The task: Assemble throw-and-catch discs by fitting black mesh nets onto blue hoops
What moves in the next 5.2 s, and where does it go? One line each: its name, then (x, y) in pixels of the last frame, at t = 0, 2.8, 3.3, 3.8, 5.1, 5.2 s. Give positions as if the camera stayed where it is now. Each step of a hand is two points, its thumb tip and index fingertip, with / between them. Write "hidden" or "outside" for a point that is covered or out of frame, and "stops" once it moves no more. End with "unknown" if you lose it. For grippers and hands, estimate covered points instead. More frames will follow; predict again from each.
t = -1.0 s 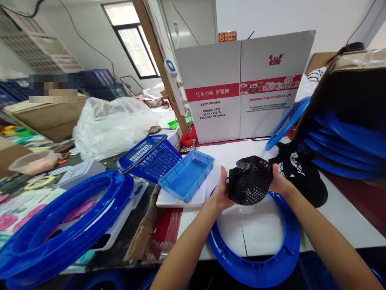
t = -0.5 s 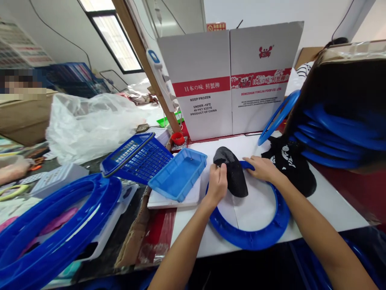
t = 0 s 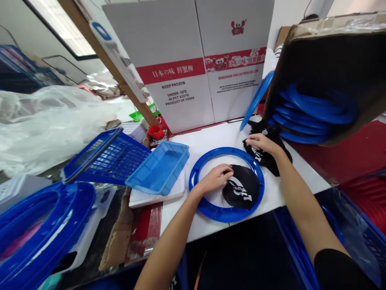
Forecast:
black mesh net with logo: (241, 187) (227, 184) (229, 183) (229, 196) (230, 200) (229, 192)
left hand: (232, 171)/(235, 175) (214, 165)/(212, 167) (212, 166)/(212, 167) (234, 193)/(240, 189) (215, 177)/(222, 173) (223, 166)/(221, 163)

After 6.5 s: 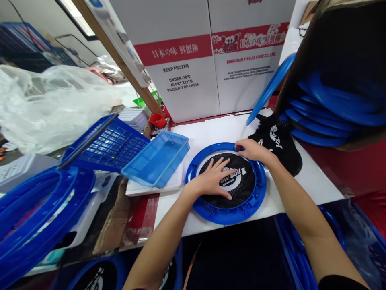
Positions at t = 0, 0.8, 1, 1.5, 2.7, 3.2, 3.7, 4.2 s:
blue plastic hoop: (226, 184) (225, 192) (225, 192) (226, 193) (228, 192) (225, 192) (225, 192) (224, 189)
black mesh net with logo: (226, 180) (226, 188) (226, 188) (227, 189) (228, 189) (225, 189) (225, 189) (224, 186)
left hand: (230, 200)/(237, 170) (227, 207)/(238, 174) (224, 208)/(237, 174) (233, 186)/(234, 165) (218, 170)/(225, 173) (218, 168)/(224, 169) (221, 169)/(228, 169) (215, 163)/(223, 164)
right hand: (237, 154)/(235, 152) (231, 155)/(226, 154) (231, 155)/(226, 158) (230, 157)/(227, 161) (232, 161)/(230, 162) (235, 157)/(224, 150) (227, 163)/(226, 161) (230, 152)/(229, 150)

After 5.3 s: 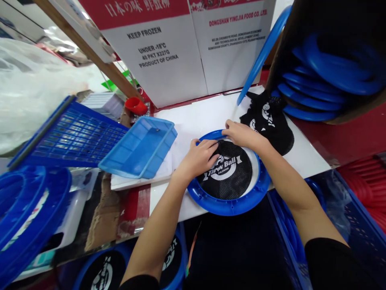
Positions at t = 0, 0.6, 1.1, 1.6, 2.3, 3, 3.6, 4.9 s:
blue plastic hoop: (228, 172) (221, 173) (221, 173) (227, 180) (227, 179) (227, 179) (226, 197) (225, 198)
black mesh net with logo: (223, 169) (223, 171) (222, 172) (224, 175) (225, 174) (225, 172) (223, 176) (220, 181)
left hand: (217, 153)/(220, 145) (225, 166)/(225, 149) (223, 169)/(222, 148) (223, 156)/(224, 144) (216, 149)/(220, 147) (212, 144)/(219, 145) (211, 153)/(217, 153) (206, 159)/(214, 157)
right hand: (227, 136)/(224, 138) (227, 140)/(222, 139) (236, 143)/(225, 138) (221, 139)/(216, 140) (224, 147)/(226, 148) (223, 139)/(222, 144) (217, 146)/(222, 151) (215, 151)/(219, 152)

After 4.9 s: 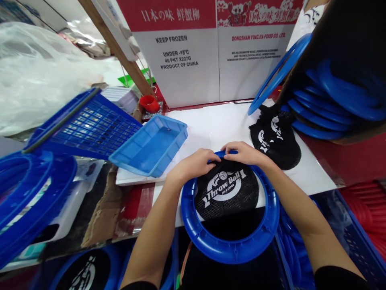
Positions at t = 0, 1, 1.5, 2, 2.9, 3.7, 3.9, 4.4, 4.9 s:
blue plastic hoop: (230, 206) (230, 205) (230, 205) (230, 205) (228, 194) (230, 180) (230, 182) (228, 183) (229, 186)
black mesh net with logo: (226, 188) (226, 187) (227, 188) (226, 188) (226, 182) (227, 169) (226, 171) (225, 174) (229, 182)
left hand: (214, 164)/(222, 163) (214, 162)/(222, 160) (214, 162)/(223, 160) (214, 162)/(223, 160) (214, 164)/(218, 151) (226, 186)/(230, 185) (225, 184)/(230, 182) (228, 198)/(235, 192) (229, 215)/(237, 217)
right hand: (225, 157)/(228, 158) (224, 156)/(228, 157) (225, 155)/(229, 156) (226, 157)/(231, 157) (230, 148)/(229, 147) (241, 144)/(238, 143) (235, 193)/(234, 189) (243, 195)/(238, 197) (246, 215)/(240, 220)

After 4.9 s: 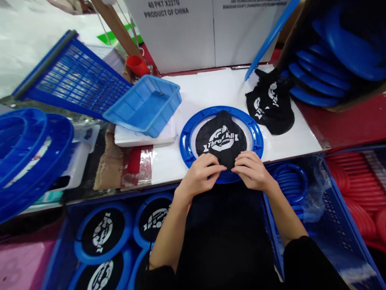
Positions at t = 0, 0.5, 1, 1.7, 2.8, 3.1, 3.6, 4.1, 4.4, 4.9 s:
blue plastic hoop: (221, 144) (221, 143) (221, 143) (221, 145) (232, 154) stops
black mesh net with logo: (221, 141) (221, 141) (221, 141) (221, 142) (229, 147) stops
left hand: (220, 167)/(228, 170) (220, 168)/(228, 173) (220, 168)/(226, 174) (209, 147)/(207, 137) (219, 128)/(214, 121) (217, 121)/(219, 117) (215, 121)/(220, 117) stops
right hand: (236, 169)/(230, 172) (237, 170)/(230, 174) (238, 169)/(231, 175) (240, 173)/(230, 175) (223, 121)/(222, 125) (224, 118)/(220, 110) (222, 112)/(221, 114) stops

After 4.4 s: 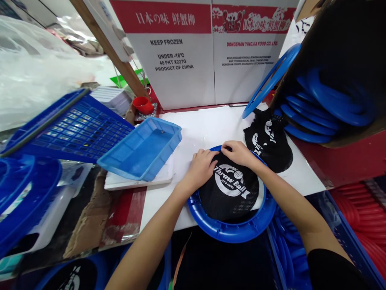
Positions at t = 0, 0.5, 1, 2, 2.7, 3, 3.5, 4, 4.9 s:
blue plastic hoop: (232, 193) (231, 193) (232, 192) (230, 193) (230, 191) (230, 183) (226, 187) (224, 204) (223, 209)
black mesh net with logo: (229, 185) (229, 185) (230, 184) (228, 186) (228, 183) (229, 177) (226, 181) (224, 199) (223, 204)
left hand: (215, 160)/(219, 154) (215, 160)/(221, 152) (214, 160)/(219, 154) (214, 158)/(215, 156) (208, 160)/(214, 154) (202, 164)/(210, 141) (209, 157)/(208, 158) (215, 170)/(212, 167) (216, 171)/(215, 171)
right hand: (223, 149)/(221, 153) (222, 148)/(222, 152) (222, 148)/(221, 151) (222, 149)/(221, 152) (223, 148)/(223, 149) (252, 171)/(259, 170) (237, 152)/(234, 149) (239, 169)/(235, 165) (226, 171)/(225, 173)

